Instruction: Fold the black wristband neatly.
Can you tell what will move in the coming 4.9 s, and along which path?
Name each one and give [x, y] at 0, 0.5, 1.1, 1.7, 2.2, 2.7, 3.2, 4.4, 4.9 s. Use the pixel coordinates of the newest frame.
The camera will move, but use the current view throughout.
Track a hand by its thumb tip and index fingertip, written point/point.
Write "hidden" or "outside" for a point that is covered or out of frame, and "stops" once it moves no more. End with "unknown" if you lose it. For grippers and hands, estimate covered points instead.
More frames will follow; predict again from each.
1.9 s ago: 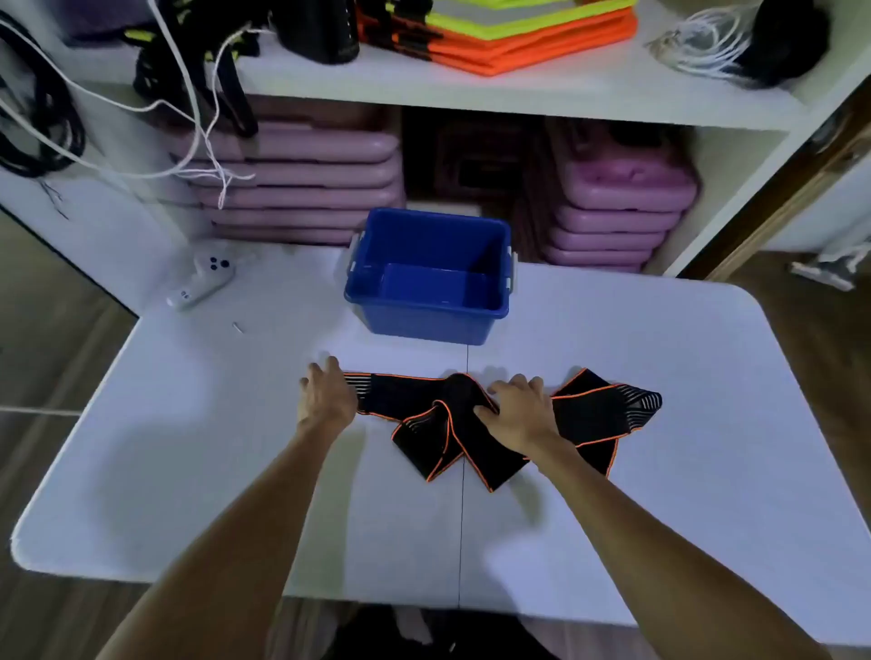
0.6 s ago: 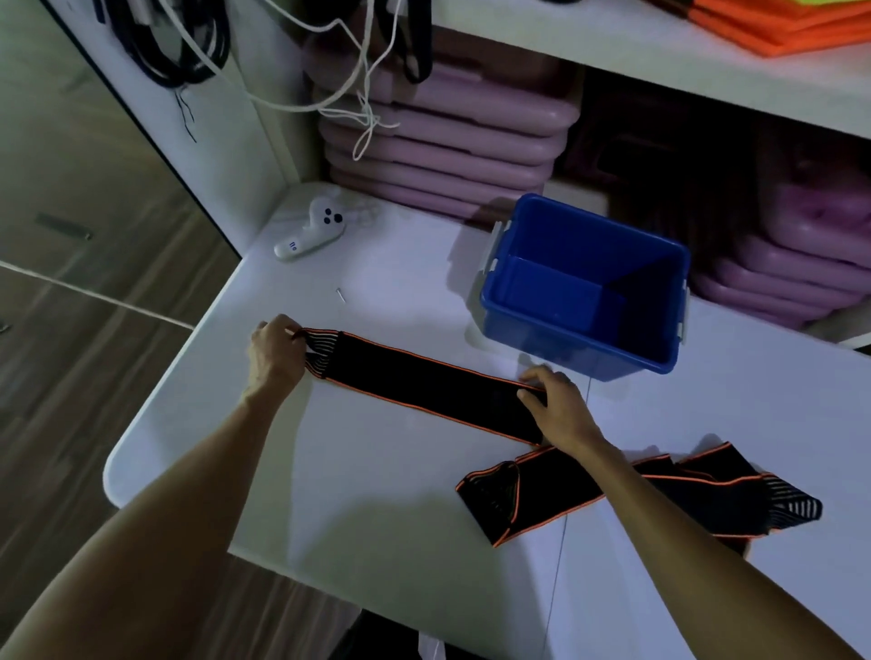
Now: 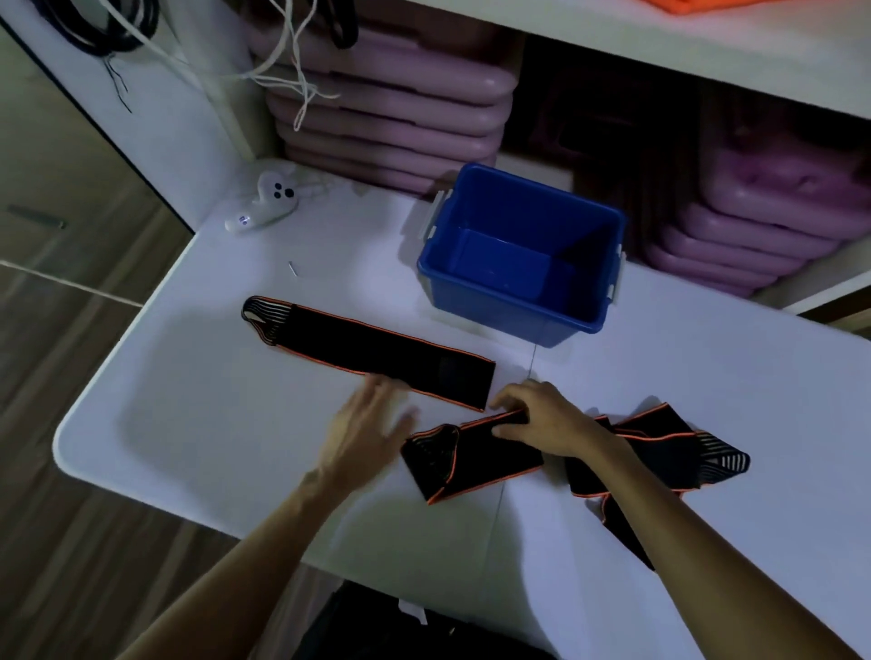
black wristband with orange trim: [465, 456] [473, 466] [389, 409] [372, 357] [364, 352] [378, 348] [381, 348] [363, 346] [356, 332]
left hand: [413, 411]/[406, 388] [418, 404]/[426, 395] [274, 319]/[276, 317] [250, 307]/[239, 297] [232, 309]/[247, 294] [272, 265]/[283, 254] [307, 260]/[292, 239] [399, 437]/[394, 412] [354, 376]/[351, 375]
right hand: [494, 430]/[493, 408] [494, 509]/[478, 410] [478, 414]/[472, 415] [455, 381]/[457, 373] [446, 397]/[462, 350] [435, 433]/[470, 388] [422, 443]/[469, 384] [444, 423]/[416, 402] [397, 370]/[388, 357]

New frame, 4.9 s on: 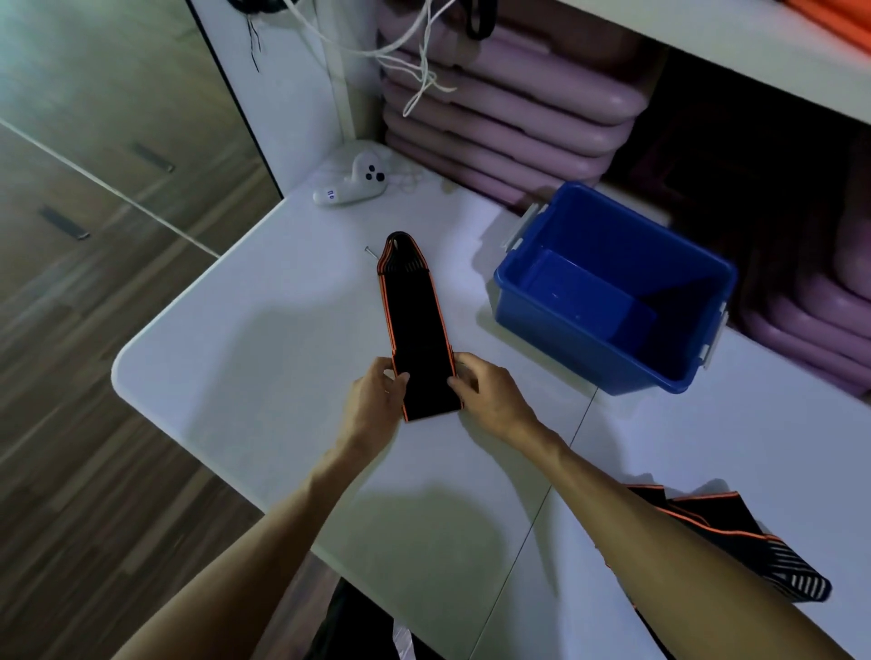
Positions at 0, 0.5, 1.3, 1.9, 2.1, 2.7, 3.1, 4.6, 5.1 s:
black wristband with orange trim: [415, 329] [417, 328] [420, 322] [420, 331] [420, 337] [426, 344] [427, 333] [484, 379] [501, 360]
left hand: [403, 373]/[399, 372] [406, 373]/[409, 345] [406, 390]/[410, 352] [405, 338]/[394, 355] [407, 342]/[387, 328] [396, 397]/[409, 350] [401, 332]/[397, 342] [463, 358]/[469, 345] [473, 348]/[486, 334]
right hand: [448, 378]/[441, 362] [450, 380]/[435, 338] [456, 381]/[436, 348] [440, 338]/[449, 356] [438, 339]/[452, 338] [463, 387]/[440, 348] [440, 360]/[444, 336] [469, 413]/[502, 367] [496, 398]/[526, 353]

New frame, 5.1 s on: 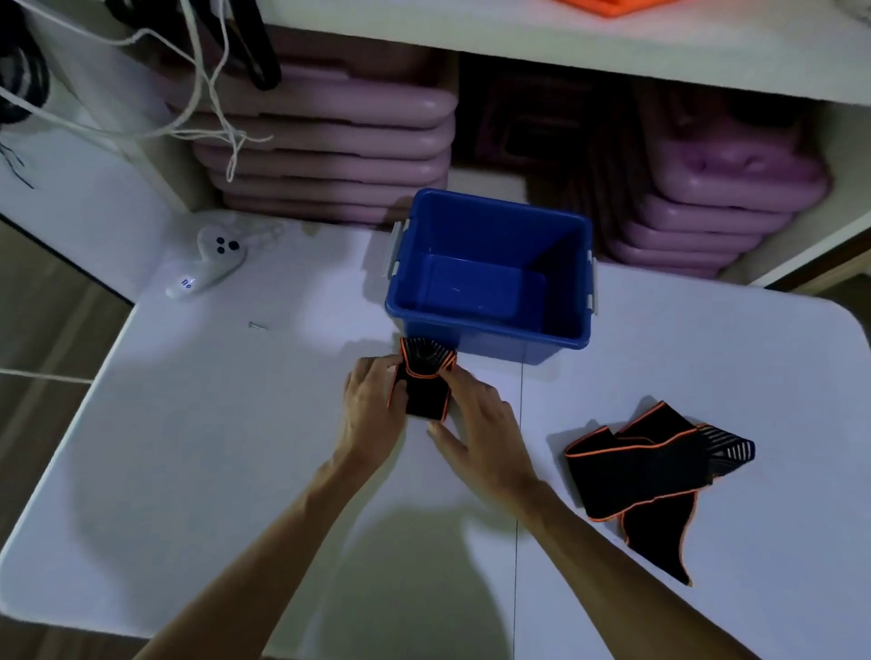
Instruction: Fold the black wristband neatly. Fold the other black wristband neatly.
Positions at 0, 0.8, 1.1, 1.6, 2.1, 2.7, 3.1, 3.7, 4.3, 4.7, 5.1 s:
black wristband with orange trim: [646, 471] [741, 532] [752, 536] [760, 534] [716, 548] [635, 527] [584, 500] [572, 516] stops
black wristband with orange trim: [659, 528] [659, 528] [659, 528] [659, 528] [659, 528] [659, 528] [659, 528] [727, 489] [713, 514] [719, 560] [571, 486]
left hand: [395, 383]/[401, 363] [618, 506]/[627, 464] [616, 547]/[636, 468] [628, 509]/[650, 467] [542, 555]/[572, 465] [496, 490]/[505, 496] [471, 487]/[475, 485] [589, 510]/[575, 495] [681, 552]/[631, 508] [609, 570]/[600, 566] [440, 518]/[466, 525]
right hand: [435, 421]/[444, 367] [684, 528]/[695, 506] [733, 469]/[750, 452] [773, 459]/[757, 447] [745, 473]/[739, 464] [720, 407]/[704, 389] [678, 406]/[667, 393] [620, 486]/[622, 495] [600, 460]/[600, 457] [686, 410]/[668, 404] [678, 418]/[679, 428]

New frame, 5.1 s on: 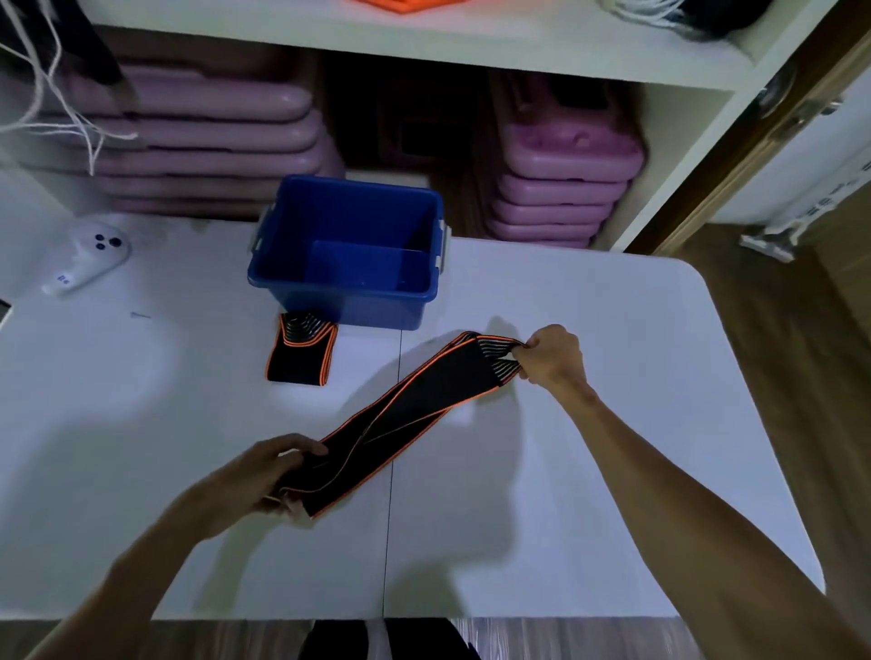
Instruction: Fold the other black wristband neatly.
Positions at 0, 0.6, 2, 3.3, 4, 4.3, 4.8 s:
black wristband with orange trim: [404, 411] [368, 419] [415, 410] [458, 414] [456, 440] [446, 445] [433, 456]
left hand: [302, 461]/[328, 466] [306, 476]/[303, 492] [360, 501]/[359, 450] [399, 536]/[414, 463] [372, 561]/[412, 474] [349, 526]/[402, 483] [393, 527]/[409, 496]
right hand: [527, 359]/[531, 370] [491, 341]/[498, 349] [523, 332]/[515, 332] [548, 325]/[536, 321] [462, 463]/[473, 426] [388, 559]/[427, 489] [410, 528]/[419, 511]

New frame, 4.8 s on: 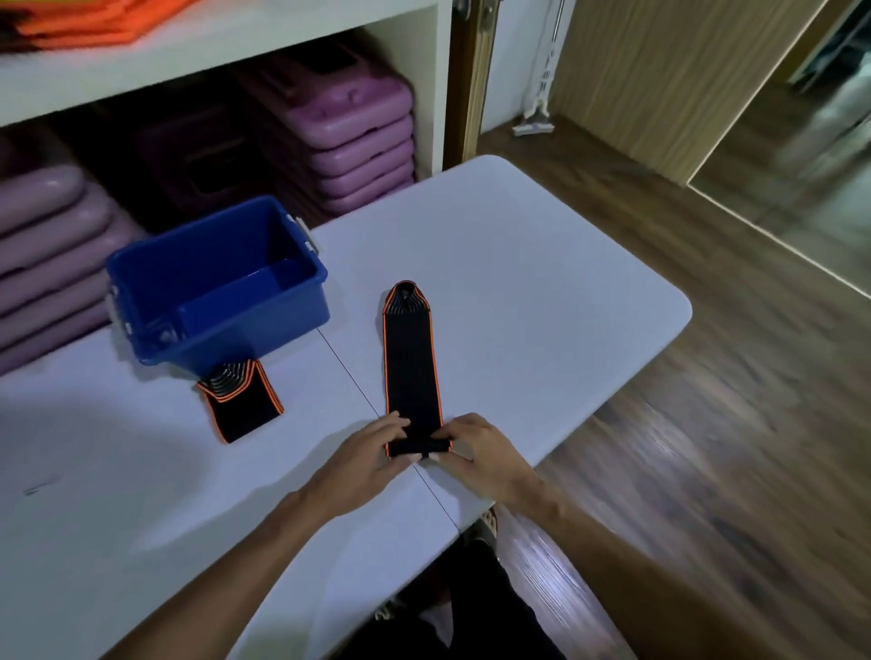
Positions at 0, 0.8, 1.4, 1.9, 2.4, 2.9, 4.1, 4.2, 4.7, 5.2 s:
black wristband with orange trim: [411, 370] [415, 372] [416, 405] [418, 405] [413, 422] [415, 411] [416, 384] [415, 377] [415, 364] [415, 359]
left hand: [419, 455]/[415, 434] [416, 432]/[412, 405] [429, 476]/[416, 432] [437, 455]/[422, 419] [397, 319]/[397, 316] [400, 292]/[391, 313] [397, 476]/[415, 446] [407, 466]/[415, 444] [409, 431]/[408, 427] [414, 389]/[402, 360]
right hand: [432, 452]/[430, 439] [430, 435]/[423, 425] [439, 403]/[436, 372] [428, 308]/[411, 305] [427, 307]/[417, 281] [432, 295]/[429, 306] [439, 483]/[427, 454] [428, 475]/[429, 443] [432, 430]/[431, 420] [437, 398]/[441, 375]

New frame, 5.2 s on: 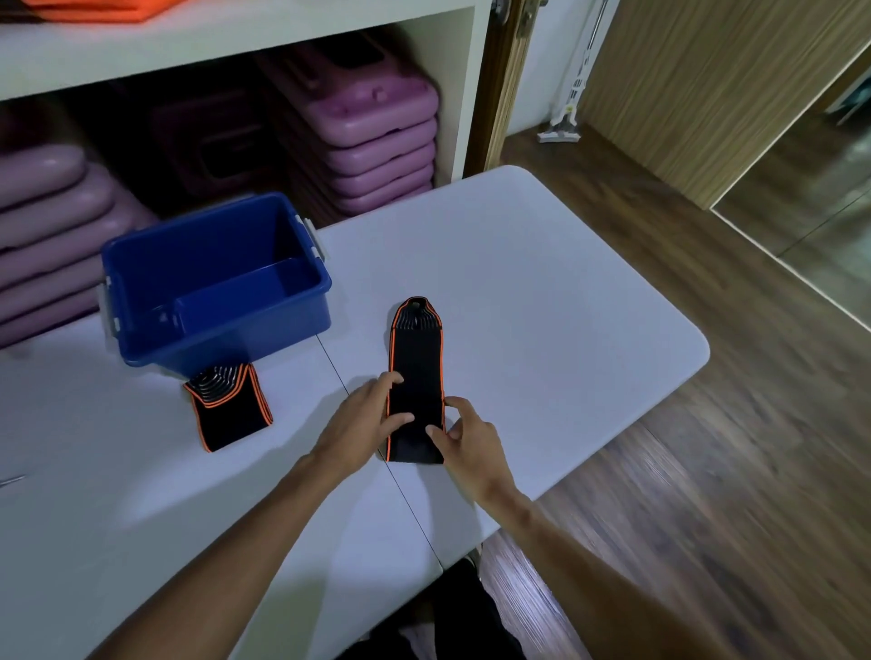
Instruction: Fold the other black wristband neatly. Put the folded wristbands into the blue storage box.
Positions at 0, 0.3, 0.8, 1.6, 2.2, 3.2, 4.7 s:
black wristband with orange trim: [415, 381] [416, 380] [416, 366] [414, 365] [413, 373] [176, 272] [190, 310]
left hand: [410, 413]/[401, 380] [407, 456]/[412, 404] [404, 428]/[403, 387] [405, 350]/[382, 349] [405, 356]/[405, 341] [120, 253]/[106, 238] [197, 421]/[189, 379]
right hand: [434, 425]/[441, 400] [434, 421]/[438, 402] [441, 421]/[433, 389] [427, 368]/[431, 343] [422, 374]/[442, 323] [189, 247]/[170, 225] [251, 400]/[230, 364]

